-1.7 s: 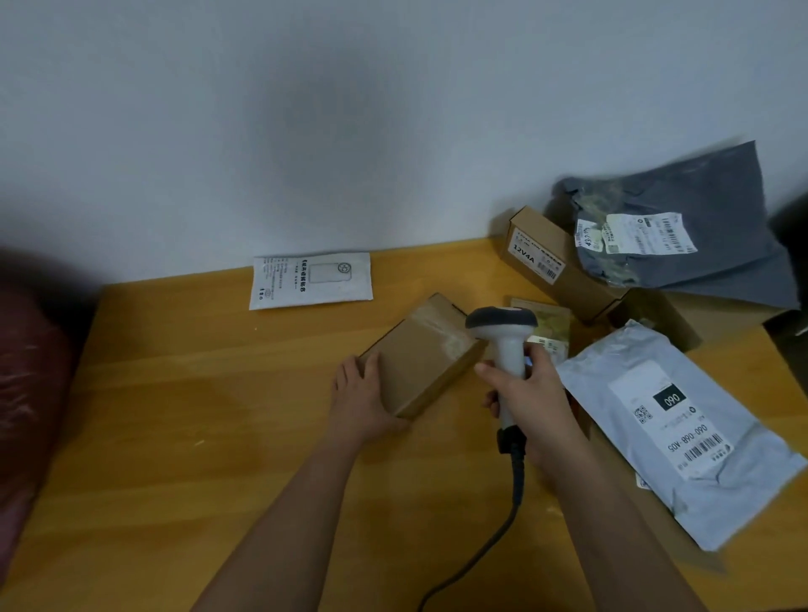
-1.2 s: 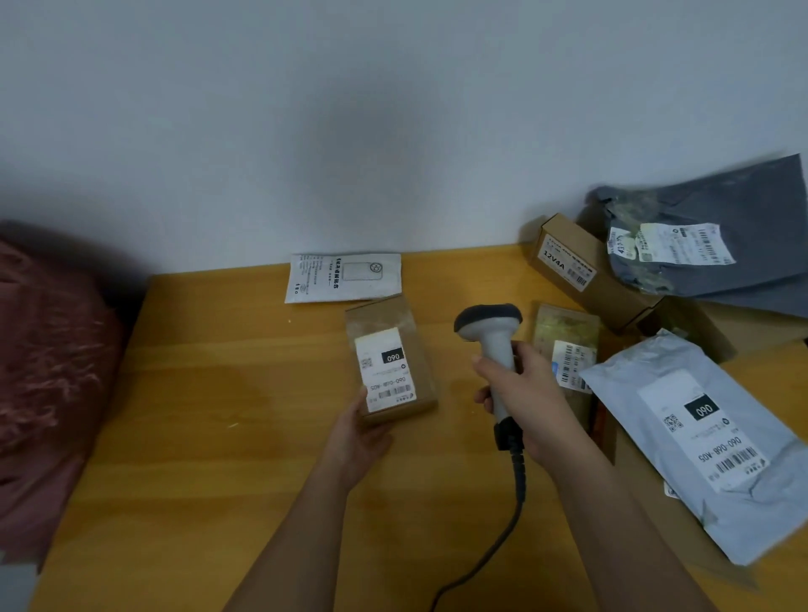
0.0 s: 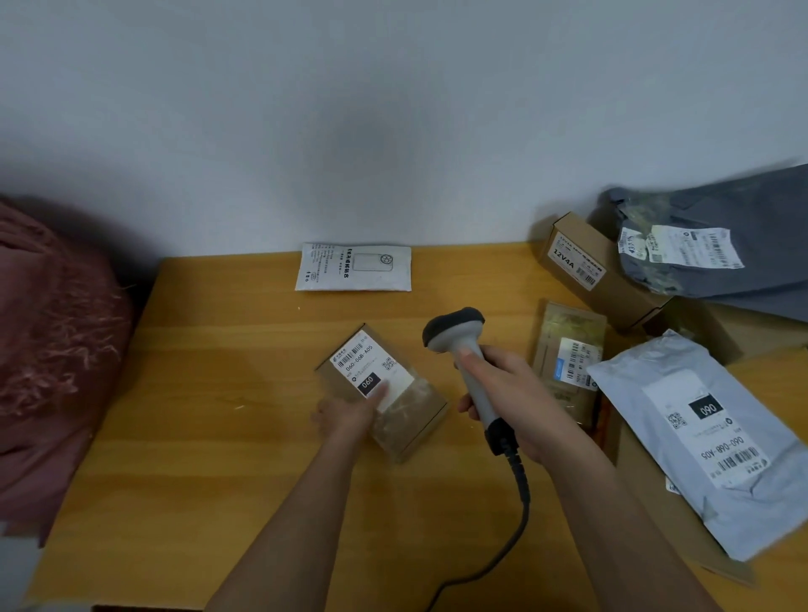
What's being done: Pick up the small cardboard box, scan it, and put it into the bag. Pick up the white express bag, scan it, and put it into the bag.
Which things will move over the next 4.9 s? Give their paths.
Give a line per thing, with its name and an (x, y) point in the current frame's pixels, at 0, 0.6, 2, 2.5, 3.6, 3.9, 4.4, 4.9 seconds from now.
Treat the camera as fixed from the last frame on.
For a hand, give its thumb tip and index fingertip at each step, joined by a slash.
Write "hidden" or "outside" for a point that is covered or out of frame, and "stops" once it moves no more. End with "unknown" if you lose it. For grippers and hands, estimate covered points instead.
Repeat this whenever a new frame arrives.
handheld barcode scanner: (467, 360) (458, 341) (369, 379) outside outside outside (273, 258) (459, 308)
small cardboard box with black 060 label: (381, 391) (382, 384) (300, 350) outside outside outside outside hidden
left hand: (388, 385)/(340, 402) (409, 398)/(367, 408) (297, 389)/(289, 382) outside outside outside (181, 258)/(173, 230) (353, 313)/(359, 298)
right hand: (456, 346)/(446, 358) (454, 328)/(438, 353) (335, 383)/(357, 364) outside outside outside (245, 270)/(254, 252) (435, 322)/(443, 316)

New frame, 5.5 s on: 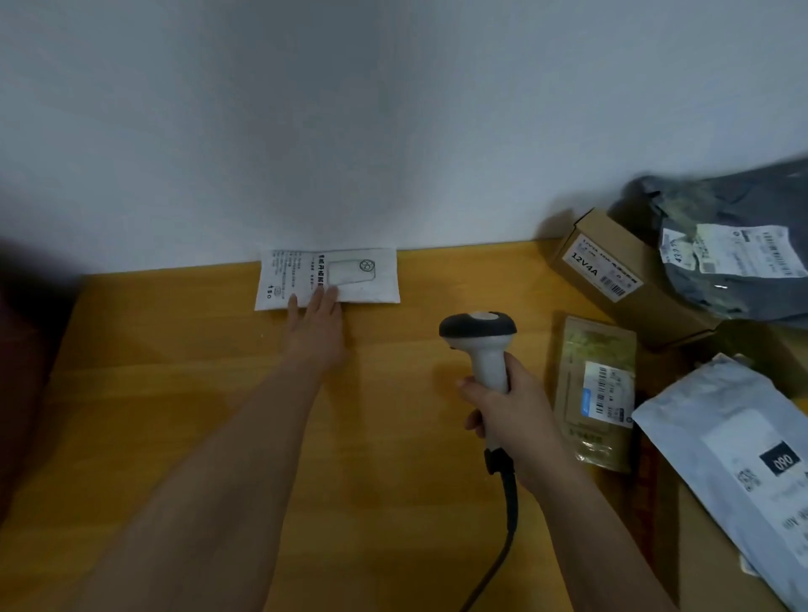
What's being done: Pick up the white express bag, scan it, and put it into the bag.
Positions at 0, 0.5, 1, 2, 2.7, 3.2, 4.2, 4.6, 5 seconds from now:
handheld barcode scanner: (487, 366) (498, 392) (473, 433) (429, 431) (449, 448) (420, 487) outside outside (16, 553)
small white express bag: (328, 278) (370, 418) (365, 418) (363, 428) (359, 433) (357, 437) hidden hidden outside
left hand: (340, 335)/(336, 295) (342, 404)/(337, 382) (418, 453)/(387, 390) (376, 430)/(328, 435) (370, 438)/(339, 439) (343, 449)/(343, 438) outside outside outside
right hand: (458, 378)/(467, 367) (466, 402)/(473, 392) (447, 421)/(449, 438) (420, 410)/(399, 435) (442, 417)/(413, 450) (407, 449)/(379, 475) outside outside outside

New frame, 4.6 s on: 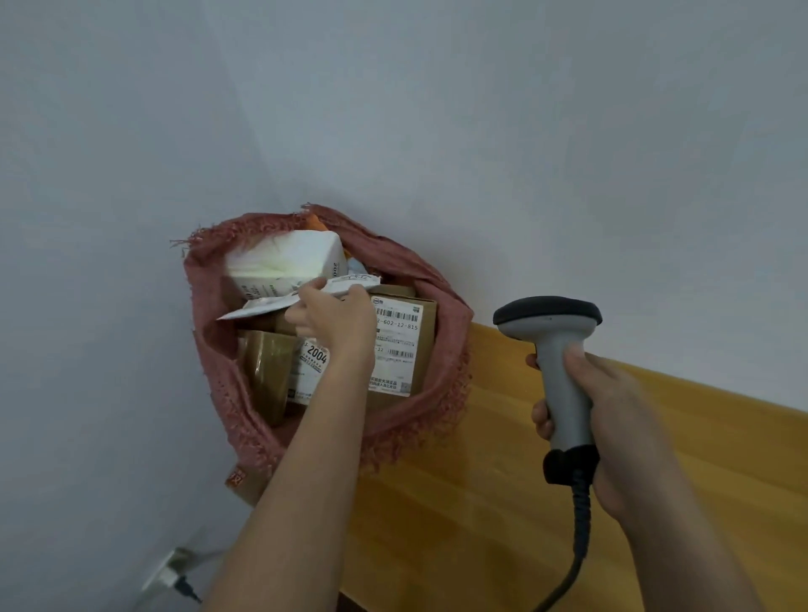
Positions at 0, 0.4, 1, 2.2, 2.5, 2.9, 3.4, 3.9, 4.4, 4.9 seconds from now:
handheld barcode scanner: (559, 366) (764, 419) outside outside outside outside outside outside outside outside
small white express bag: (300, 297) (319, 296) stops
larger grey-white express bag: outside outside outside outside outside (769, 593) (745, 611) (726, 604) (743, 582) (566, 367)
left hand: (352, 292)/(330, 282) (563, 304)/(562, 288) outside outside (758, 607)/(759, 610) outside outside outside outside/(682, 601) (503, 425)/(506, 436)
right hand: (558, 343)/(532, 354) (774, 392)/(717, 401) outside outside outside outside outside outside outside outside

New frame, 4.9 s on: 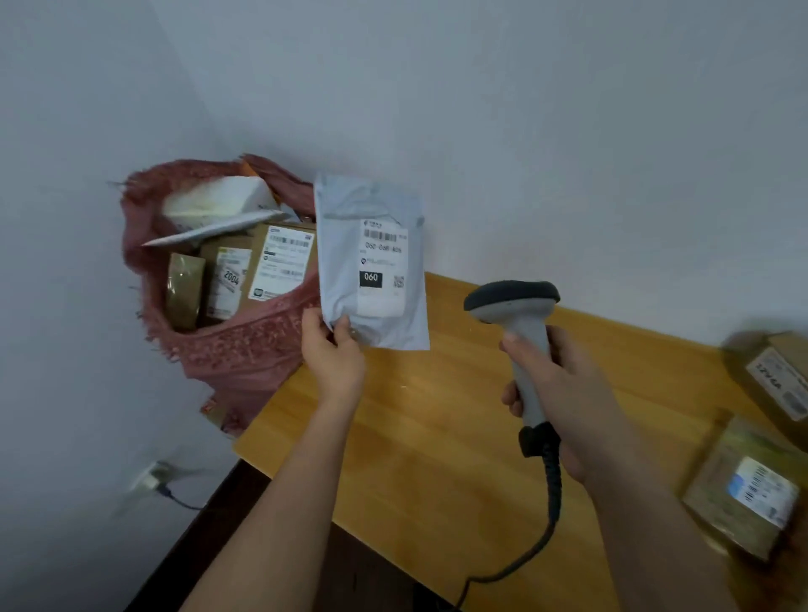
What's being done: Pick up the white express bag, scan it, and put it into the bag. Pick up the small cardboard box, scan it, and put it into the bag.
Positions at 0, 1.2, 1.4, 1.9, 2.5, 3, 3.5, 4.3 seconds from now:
handheld barcode scanner: (525, 343) (740, 402) outside outside outside (699, 457) (666, 437) (779, 440)
larger grey-white express bag: (372, 262) (255, 216) stops
cardboard box with blue-marked label: outside outside outside outside outside (577, 470) (563, 472) (580, 468)
left hand: (341, 316)/(339, 322) (510, 273)/(509, 251) (662, 365)/(681, 358) outside/(795, 582) (774, 518)/(700, 475) (538, 477)/(495, 475) (530, 483)/(484, 479) (540, 469)/(496, 467)
right hand: (504, 329)/(503, 333) (714, 380)/(713, 383) outside outside outside (692, 440)/(675, 445) (658, 422)/(641, 437) (773, 414)/(738, 443)

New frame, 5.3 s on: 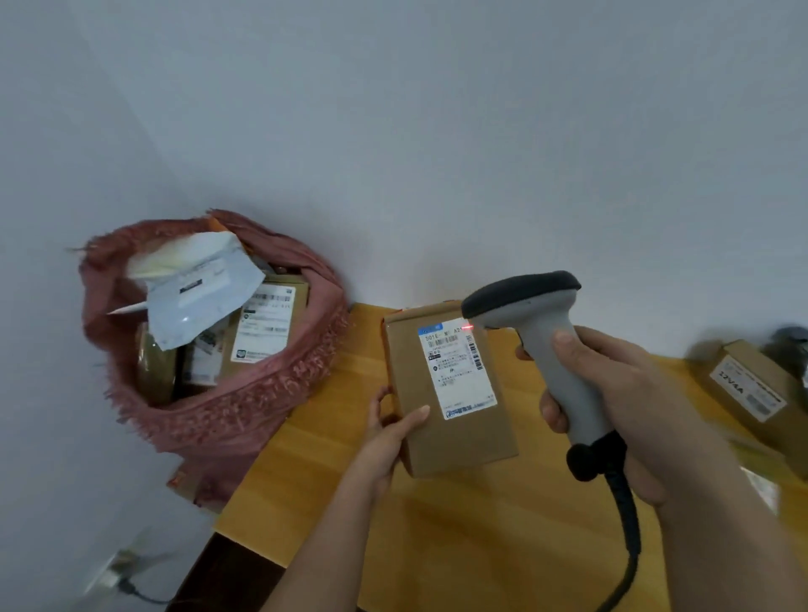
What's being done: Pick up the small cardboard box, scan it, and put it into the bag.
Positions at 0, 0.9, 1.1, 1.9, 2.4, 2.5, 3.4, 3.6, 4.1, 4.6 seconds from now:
handheld barcode scanner: (549, 347) (318, 296) (338, 298) (345, 331) (222, 218) (221, 224) (257, 208) (224, 130) (220, 188) (242, 208)
cardboard box with blue-marked label: (448, 387) (136, 273) (140, 272) (136, 267) (47, 262) (46, 258) (36, 240) stops
red woven sack: (215, 347) (215, 347) (215, 347) (241, 348) (157, 328) (164, 327) (206, 331) (182, 298) (192, 323) (210, 323)
left hand: (432, 412)/(396, 385) (174, 262)/(174, 247) (233, 279)/(189, 243) (226, 270)/(208, 223) (127, 243)/(135, 225) (91, 221)/(114, 214) (44, 249)/(39, 244) (4, 195)/(7, 207) (35, 210)/(50, 224) (66, 210)/(67, 223)
right hand: (543, 326)/(516, 346) (290, 303)/(299, 297) (307, 309)/(320, 291) (310, 333)/(346, 321) (194, 233)/(221, 212) (192, 239)/(221, 219) (227, 218)/(258, 203) (199, 156)/(225, 134) (198, 201)/(220, 183) (209, 212)/(242, 212)

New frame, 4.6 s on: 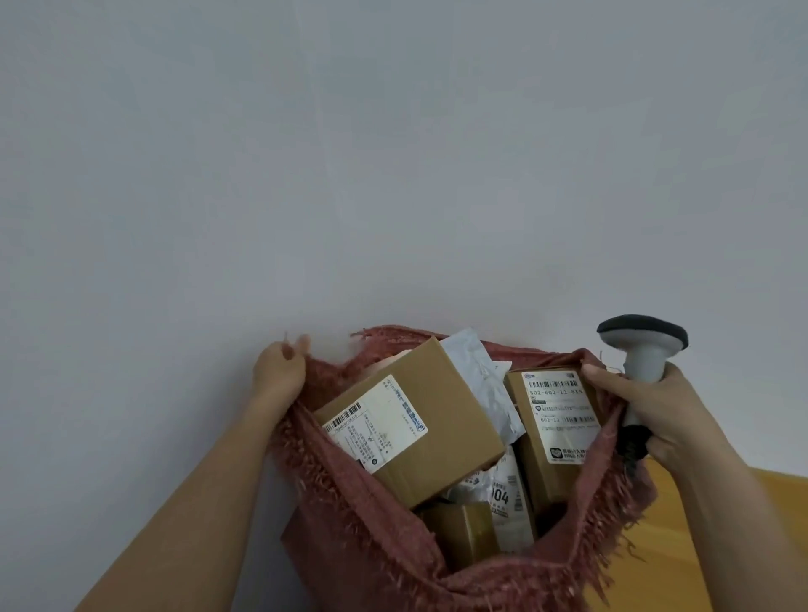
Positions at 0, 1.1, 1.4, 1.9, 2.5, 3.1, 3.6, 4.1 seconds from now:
handheld barcode scanner: (644, 363) (630, 349) (616, 349) (611, 287) (618, 287) (645, 398) (562, 458) (638, 412)
cardboard box with blue-marked label: (407, 423) (407, 423) (407, 423) (407, 423) (407, 423) (407, 423) (414, 435) (400, 444)
red woven sack: (461, 486) (455, 477) (449, 469) (423, 441) (428, 434) (442, 466) (427, 488) (447, 511)
left hand: (305, 341)/(301, 357) (322, 377)/(319, 374) (322, 334)/(314, 346) (262, 302)/(265, 311) (276, 290)/(279, 293) (412, 335)/(386, 306) (427, 454)/(410, 345) (386, 436)/(412, 357)
right hand: (583, 366)/(608, 362) (603, 366)/(611, 359) (577, 354)/(593, 355) (570, 300)/(589, 294) (573, 293)/(595, 290) (595, 395)/(620, 392) (514, 489)/(561, 447) (592, 465)/(615, 438)

